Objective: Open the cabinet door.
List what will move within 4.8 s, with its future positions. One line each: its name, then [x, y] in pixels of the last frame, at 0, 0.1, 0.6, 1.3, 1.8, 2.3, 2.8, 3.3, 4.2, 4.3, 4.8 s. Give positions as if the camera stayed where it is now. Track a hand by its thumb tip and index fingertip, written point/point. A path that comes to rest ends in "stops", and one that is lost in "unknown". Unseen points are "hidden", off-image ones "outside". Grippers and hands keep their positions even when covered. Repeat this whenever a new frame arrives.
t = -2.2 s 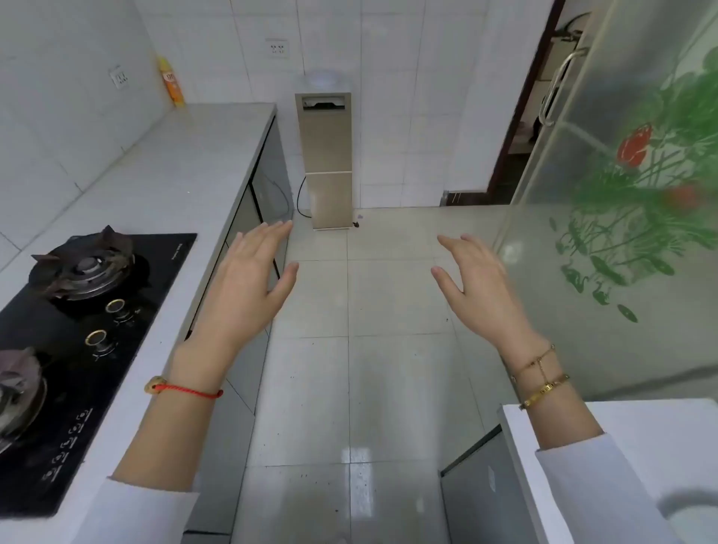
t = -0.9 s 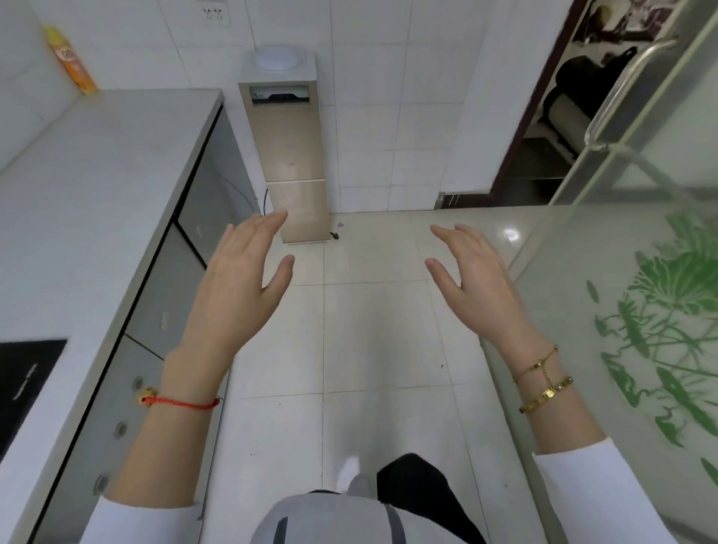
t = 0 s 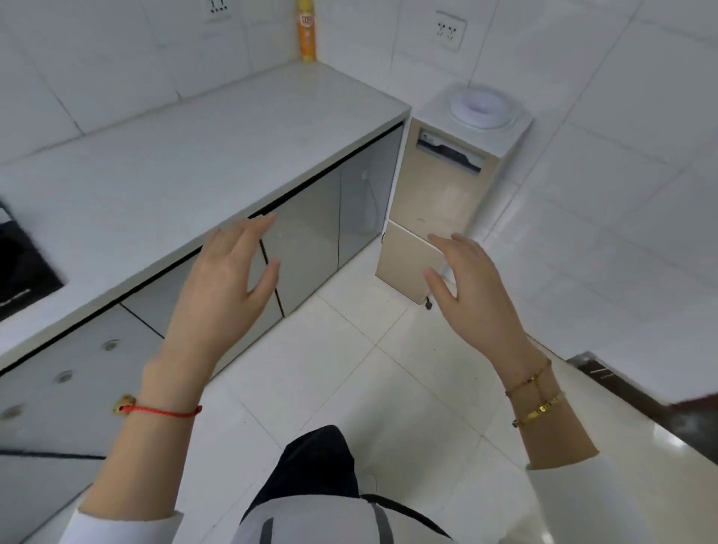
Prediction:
grey cabinet door with black trim: [196, 303] [196, 303] [196, 303] [196, 303] [196, 303] [196, 303] [196, 303] [196, 303] [218, 299] [223, 301] [228, 317]
left hand: [274, 263]/[270, 220] [266, 253]/[257, 213] [226, 204]/[206, 173] [227, 163]/[203, 140] [232, 184]/[210, 167] [248, 252]/[231, 240] [257, 277]/[244, 265] [251, 237]/[241, 227] [254, 239]/[250, 231] [258, 244]/[253, 236] [288, 271]/[264, 270]
right hand: [430, 268]/[431, 240] [415, 246]/[415, 219] [335, 169]/[329, 150] [297, 125]/[285, 111] [294, 141]/[281, 131] [286, 206]/[276, 195] [283, 240]/[275, 227] [271, 223]/[264, 208] [270, 232]/[260, 218] [272, 237]/[262, 224] [287, 262]/[276, 254]

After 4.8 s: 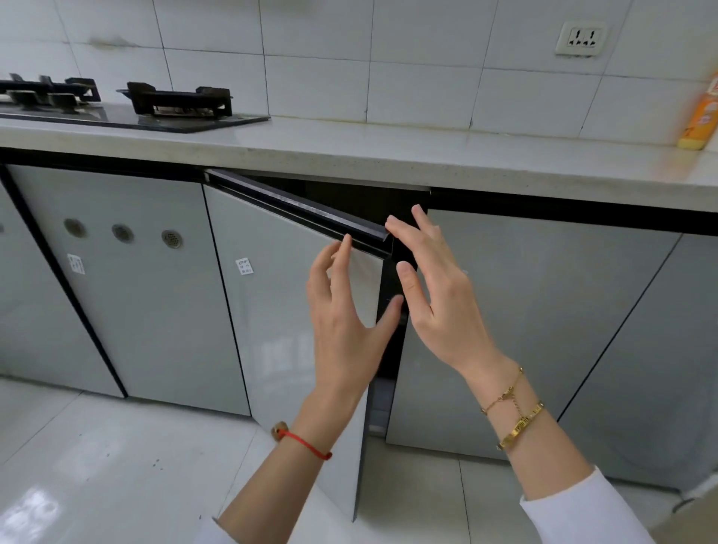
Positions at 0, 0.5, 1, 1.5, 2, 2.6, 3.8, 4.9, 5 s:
grey cabinet door with black trim: [289, 337] [255, 363] [200, 390] [164, 384] [164, 379] [195, 351] stops
grey cabinet door with black trim: [510, 334] [510, 334] [510, 334] [510, 334] [510, 334] [510, 334] [504, 321] [522, 402] [537, 412]
left hand: [397, 294]/[349, 240] [282, 331]/[238, 275] [113, 361]/[60, 299] outside outside [118, 348]/[57, 291] [431, 252]/[420, 230] [512, 362]/[519, 323] [544, 385]/[544, 341]
right hand: [403, 261]/[393, 222] [288, 300]/[263, 251] [95, 328]/[51, 267] outside outside [136, 300]/[126, 237] [434, 232]/[444, 191] [537, 315]/[556, 256] [570, 329]/[593, 272]

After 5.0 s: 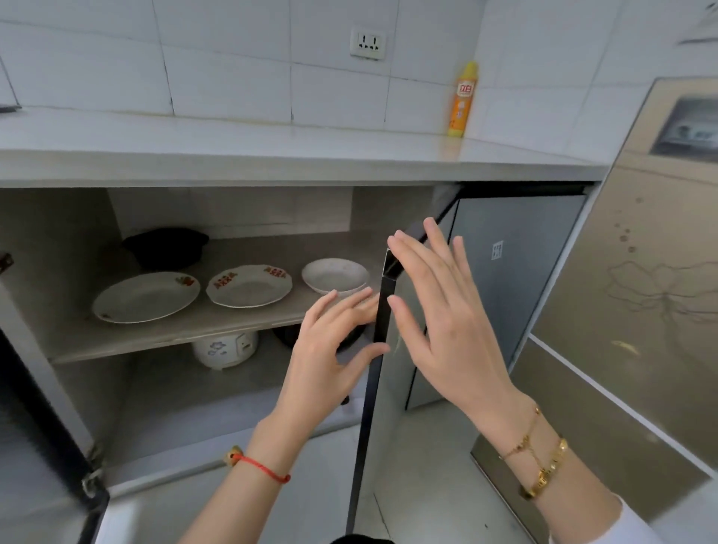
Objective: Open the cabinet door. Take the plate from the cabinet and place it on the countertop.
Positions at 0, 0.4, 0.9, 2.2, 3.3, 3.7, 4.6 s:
grey cabinet door with black trim: [395, 365] [464, 375] [496, 371] [464, 390] stops
left hand: [389, 341]/[382, 304] [501, 375]/[486, 328] [614, 387]/[608, 326] [434, 329]/[429, 269] [95, 311]/[67, 287] [104, 307]/[89, 291] [103, 311]/[100, 299]
right hand: [395, 288]/[400, 236] [504, 312]/[526, 266] [638, 323]/[662, 275] [509, 287]/[524, 235] [190, 294]/[197, 278] [182, 290]/[191, 292] [195, 292]/[193, 293]

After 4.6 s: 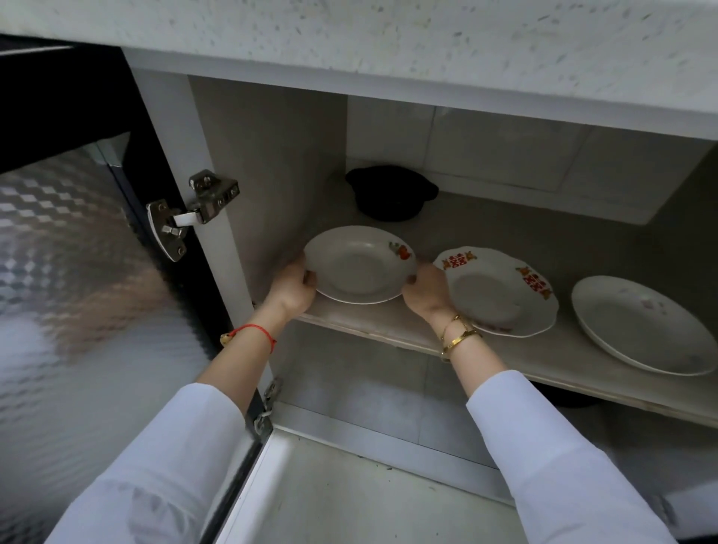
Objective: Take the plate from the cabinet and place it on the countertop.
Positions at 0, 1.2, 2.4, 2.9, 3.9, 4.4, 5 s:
white plate with red fruit motif: [359, 265] [387, 460] hidden hidden outside outside outside
left hand: [310, 271]/[310, 253] [295, 500]/[285, 426] unknown
right hand: [411, 281]/[406, 279] [493, 525]/[492, 456] unknown

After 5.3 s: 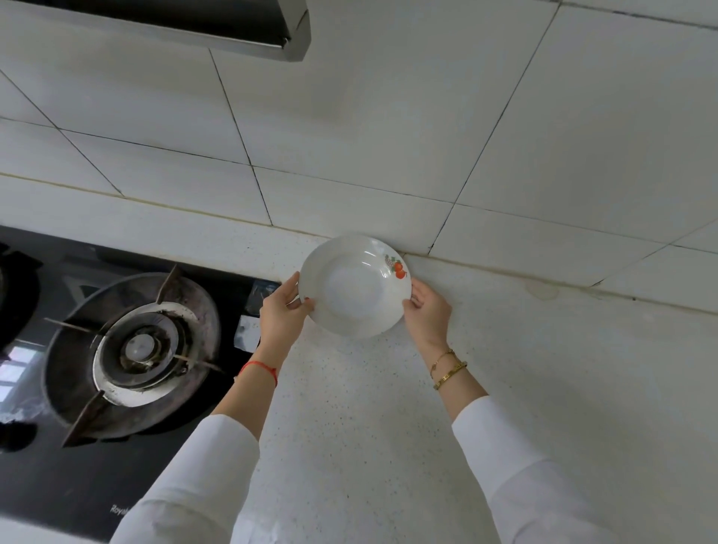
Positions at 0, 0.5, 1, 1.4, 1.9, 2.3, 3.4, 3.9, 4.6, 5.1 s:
left hand: [312, 304]/[295, 275] [314, 302]/[297, 274] [309, 305]/[294, 267] [304, 406]/[297, 348] outside outside outside outside [404, 520]/[402, 495] [409, 481]/[404, 459]
right hand: [410, 305]/[404, 279] [408, 303]/[410, 283] [426, 313]/[441, 280] [477, 417]/[496, 365] outside outside outside outside [469, 534]/[476, 515] [461, 496]/[472, 476]

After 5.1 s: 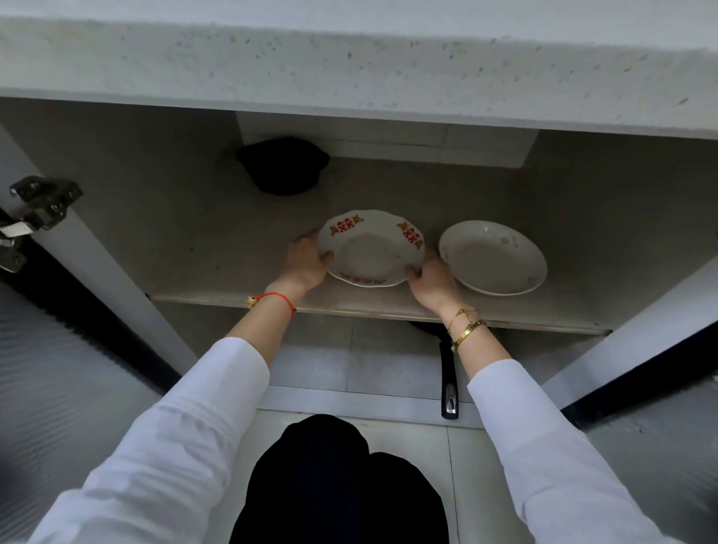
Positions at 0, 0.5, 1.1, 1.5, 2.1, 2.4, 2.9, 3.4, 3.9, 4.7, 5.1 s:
scalloped plate with red and orange pattern: [370, 248] [367, 259] [351, 323] [353, 342] [363, 331] [422, 365] hidden hidden outside outside outside
left hand: [330, 252]/[324, 233] [328, 274]/[326, 253] [301, 342]/[282, 294] [299, 364]/[284, 314] [283, 382]/[254, 302] [179, 514]/[133, 293] unknown
right hand: [407, 265]/[420, 250] [409, 280]/[412, 261] [402, 353]/[418, 307] [405, 375]/[429, 324] [443, 406]/[488, 331] outside/[705, 352] unknown

